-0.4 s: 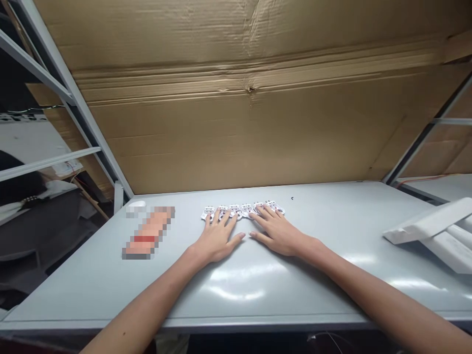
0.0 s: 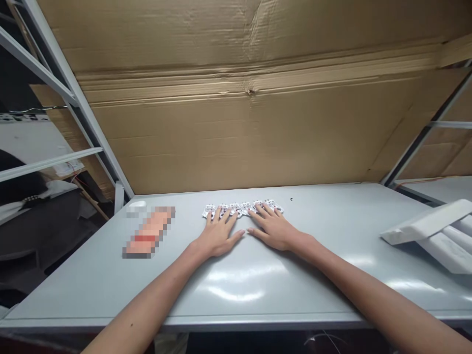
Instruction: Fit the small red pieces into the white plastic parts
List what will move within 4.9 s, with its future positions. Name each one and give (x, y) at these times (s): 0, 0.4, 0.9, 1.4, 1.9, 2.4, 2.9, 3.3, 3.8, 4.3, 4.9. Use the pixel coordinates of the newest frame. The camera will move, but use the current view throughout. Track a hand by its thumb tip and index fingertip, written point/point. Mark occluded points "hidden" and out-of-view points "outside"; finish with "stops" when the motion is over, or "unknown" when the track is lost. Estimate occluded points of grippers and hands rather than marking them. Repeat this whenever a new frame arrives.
white plastic part with ring: (209, 211) (209, 211) (209, 211) (209, 211) (209, 211) (209, 211) (213, 210) (212, 207) (244, 229) stops
left hand: (245, 231)/(239, 212) (236, 224)/(232, 208) (214, 216)/(211, 205) (225, 218)/(222, 205) (244, 241)/(245, 230) (239, 233)/(243, 225) (215, 214)/(215, 203) (218, 214)/(213, 199) (245, 238)/(243, 219) (250, 241)/(247, 225) (248, 240)/(245, 225)
right hand: (246, 230)/(248, 211) (249, 231)/(247, 211) (246, 244)/(240, 227) (247, 245)/(242, 227) (251, 247)/(245, 223) (251, 249)/(245, 225) (251, 250)/(245, 226) (251, 245)/(246, 230) (254, 225)/(247, 226) (248, 228)/(244, 231) (252, 222)/(246, 225)

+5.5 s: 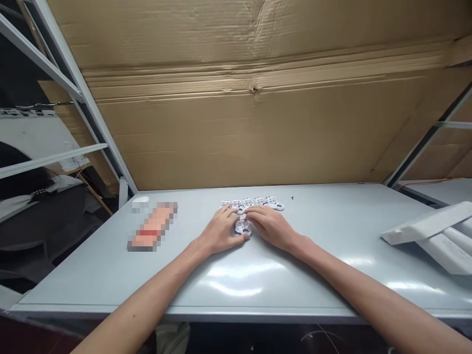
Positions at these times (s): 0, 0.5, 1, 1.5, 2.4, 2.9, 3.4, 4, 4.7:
white plastic part with ring: (243, 226) (243, 227) (244, 228) (219, 207) (216, 209) (214, 208) stops
white plastic part with ring: (226, 205) (226, 205) (226, 205) (226, 205) (226, 205) (227, 208) (244, 226) stops
small red piece: hidden (265, 194) (270, 200) (289, 188) (290, 210) stops
left hand: (248, 237)/(247, 223) (248, 237)/(245, 225) (245, 240)/(252, 220) (223, 213)/(226, 200) (224, 213)/(223, 198) (229, 215)/(230, 198) (247, 237)/(244, 210) (250, 236)/(248, 223) (246, 235)/(243, 227)
right hand: (252, 218)/(243, 222) (265, 198)/(261, 196) (268, 206)/(265, 199) (287, 190)/(284, 194) (252, 229)/(244, 224) (247, 237)/(240, 228) (253, 225)/(246, 225) (251, 225)/(244, 228) (266, 197)/(264, 195)

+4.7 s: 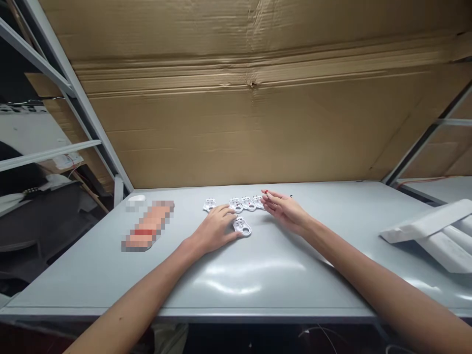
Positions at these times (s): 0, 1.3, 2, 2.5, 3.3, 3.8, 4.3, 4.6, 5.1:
white plastic part with ring: (242, 227) (234, 224) (222, 207) stops
white plastic part with ring: (237, 205) (237, 205) (237, 205) (237, 205) (246, 221) stops
small red piece: (265, 192) (280, 201) (284, 206) (286, 210) stops
small red piece: hidden hidden hidden hidden hidden hidden (255, 204) (268, 192) (272, 197)
left hand: (244, 234)/(241, 225) (239, 230)/(242, 219) (233, 225)/(232, 218) (237, 227)/(233, 210) (250, 240)/(249, 238) (245, 231)/(245, 222) (245, 229)/(243, 221) (245, 229)/(243, 222) (243, 230)/(246, 219)
right hand: (264, 195)/(262, 193) (282, 204)/(281, 206) (260, 220)/(254, 217) (248, 237)/(241, 228) (255, 220)/(247, 220) (251, 223)/(244, 226) (258, 205)/(252, 207) (270, 197)/(267, 191) (271, 198)/(267, 193)

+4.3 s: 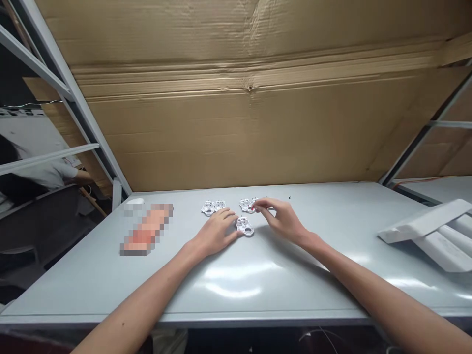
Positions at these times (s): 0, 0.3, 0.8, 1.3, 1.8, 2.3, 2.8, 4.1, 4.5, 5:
white plastic part with ring: (245, 226) (245, 226) (245, 226) (244, 226) (236, 216) (234, 212) (233, 208) stops
white plastic part with ring: (246, 205) (246, 205) (246, 205) (246, 205) (246, 205) (246, 205) (246, 205) (247, 219) (249, 223) (249, 223)
small red piece: (254, 206) (266, 195) (271, 199) (271, 204) (281, 209) (283, 213) (285, 216) stops
left hand: (244, 232)/(242, 223) (244, 232)/(242, 224) (242, 232)/(245, 222) (246, 247)/(250, 237) (240, 238)/(241, 222) (237, 234)/(239, 221) (239, 234)/(239, 216) (242, 239)/(248, 227) (247, 245)/(252, 232) (246, 248)/(252, 231)
right hand: (257, 207)/(251, 209) (268, 199)/(265, 193) (269, 200)/(266, 195) (273, 206)/(270, 211) (286, 213)/(283, 215) (263, 213)/(256, 213) (251, 229)/(241, 227) (255, 218)/(248, 217) (253, 220)/(251, 225) (252, 223)/(247, 226)

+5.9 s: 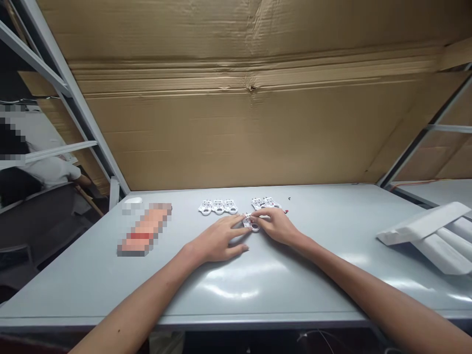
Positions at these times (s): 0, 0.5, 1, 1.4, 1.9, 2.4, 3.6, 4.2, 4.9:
white plastic part with ring: (251, 223) (252, 223) (252, 223) (252, 222) (249, 219) (243, 215) (242, 206) stops
white plastic part with ring: (257, 203) (257, 203) (257, 203) (257, 203) (257, 203) (257, 203) (257, 203) (260, 205) (254, 223)
small red piece: (250, 218) (259, 205) (264, 205) (271, 201) (284, 212) (284, 216) stops
left hand: (246, 248)/(253, 231) (247, 249)/(253, 232) (246, 249)/(253, 232) (249, 252)/(253, 231) (249, 249)/(255, 227) (235, 227)/(234, 211) stops
right hand: (253, 218)/(248, 223) (260, 200)/(257, 204) (265, 203)/(258, 200) (269, 200)/(263, 193) (283, 213)/(266, 202) (250, 237)/(238, 224) (241, 230)/(236, 212) (255, 214)/(249, 200) (252, 232)/(245, 217)

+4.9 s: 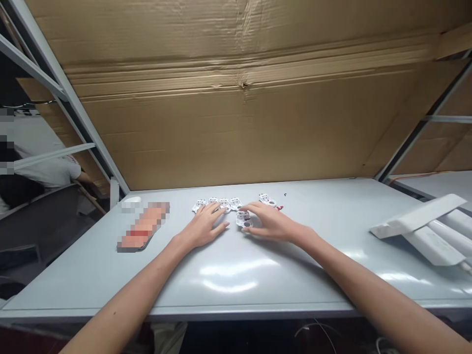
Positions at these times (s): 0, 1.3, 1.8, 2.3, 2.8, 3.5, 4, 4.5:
white plastic part with ring: (244, 219) (239, 225) (240, 224) (240, 225) (239, 225) (239, 225) (252, 210) (251, 205)
small red piece: hidden (247, 203) (253, 201) (254, 201) (261, 206) (271, 213) hidden hidden
left hand: (228, 223)/(229, 211) (235, 230)/(237, 218) (235, 231)/(236, 220) (234, 231)/(236, 220) (234, 231)/(235, 220) (232, 225)/(233, 219) (231, 225)/(232, 218) (227, 221)/(226, 218)
right hand: (245, 228)/(238, 214) (250, 204)/(244, 205) (255, 200)/(254, 198) (258, 195)/(255, 200) unknown

